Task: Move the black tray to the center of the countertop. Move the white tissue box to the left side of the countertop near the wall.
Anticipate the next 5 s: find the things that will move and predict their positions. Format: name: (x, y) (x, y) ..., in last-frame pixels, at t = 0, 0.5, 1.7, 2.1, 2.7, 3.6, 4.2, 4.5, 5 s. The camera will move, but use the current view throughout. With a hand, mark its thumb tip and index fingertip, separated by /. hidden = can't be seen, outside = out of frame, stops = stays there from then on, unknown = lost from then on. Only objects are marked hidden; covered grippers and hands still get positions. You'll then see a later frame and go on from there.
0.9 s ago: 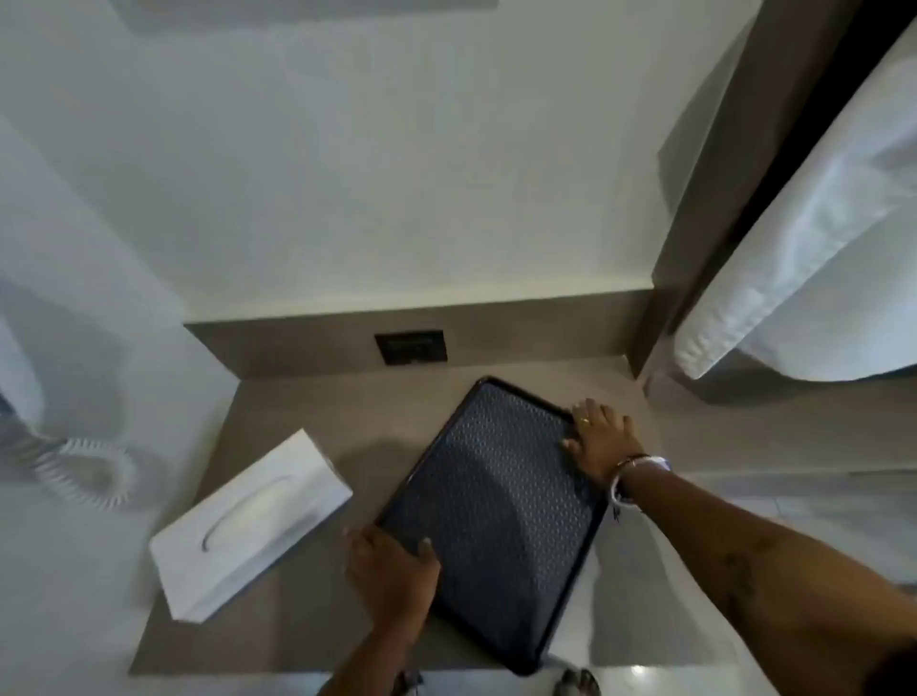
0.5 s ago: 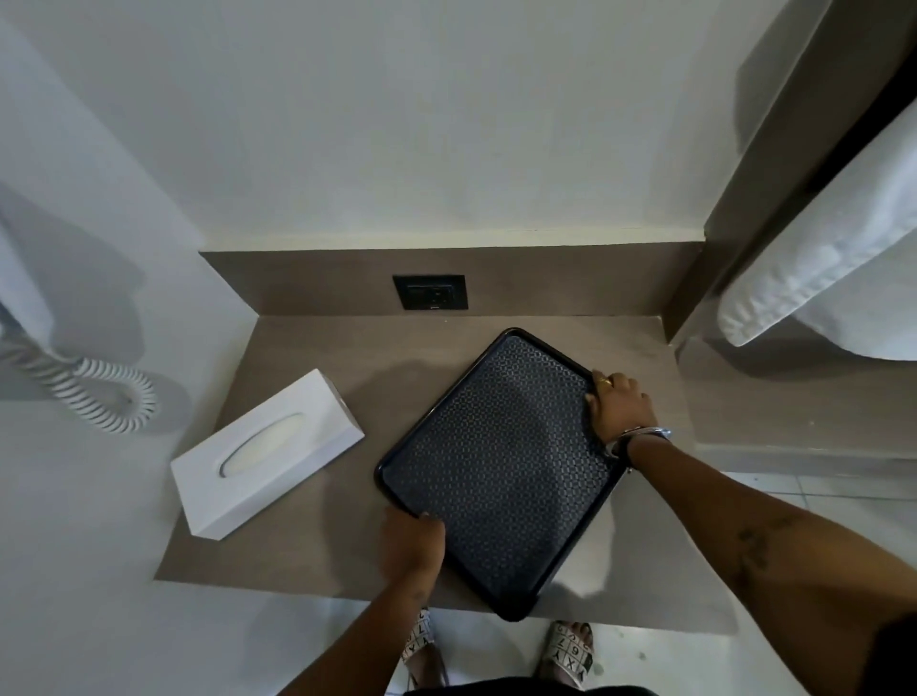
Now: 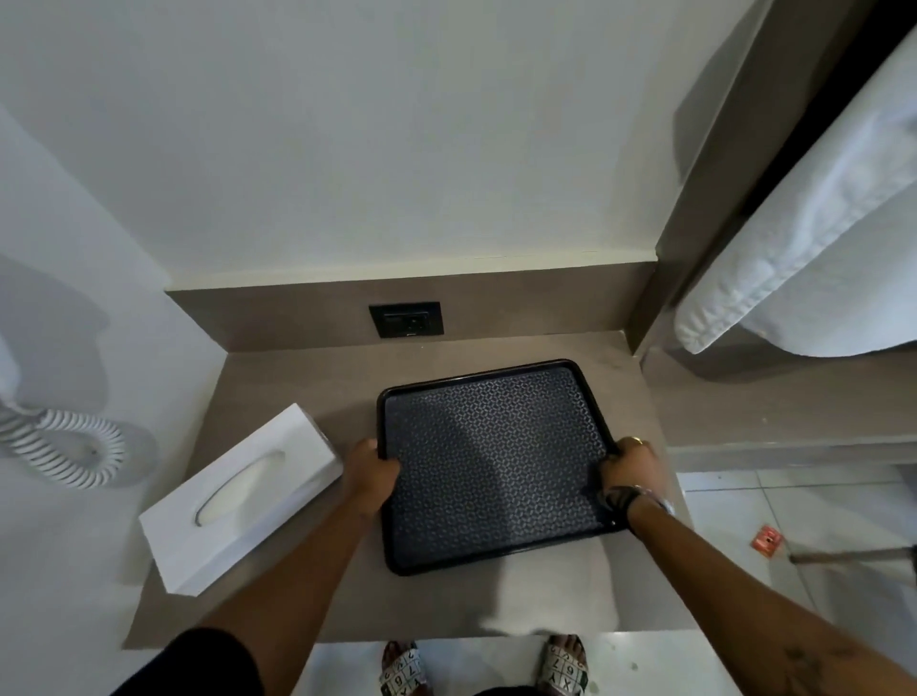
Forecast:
black tray: (499, 462) (487, 477) (486, 424) (485, 405) stops
white tissue box: (241, 497) (241, 497) (241, 497) (241, 497) (237, 492) (247, 472) (234, 446) (220, 444) (223, 414)
left hand: (392, 464)/(395, 469) (381, 476)/(384, 477) (470, 547)/(445, 494) (469, 518)/(445, 471) (329, 499)/(293, 436) (276, 495)/(228, 422) (268, 438)/(197, 417) (261, 476)/(213, 435) (265, 464)/(225, 417)
right hand: (613, 462)/(611, 460) (608, 496)/(606, 488) (495, 542)/(521, 495) (495, 512)/(519, 466) (398, 601)/(397, 534) (328, 595)/(342, 527) (335, 591)/(348, 532) stops

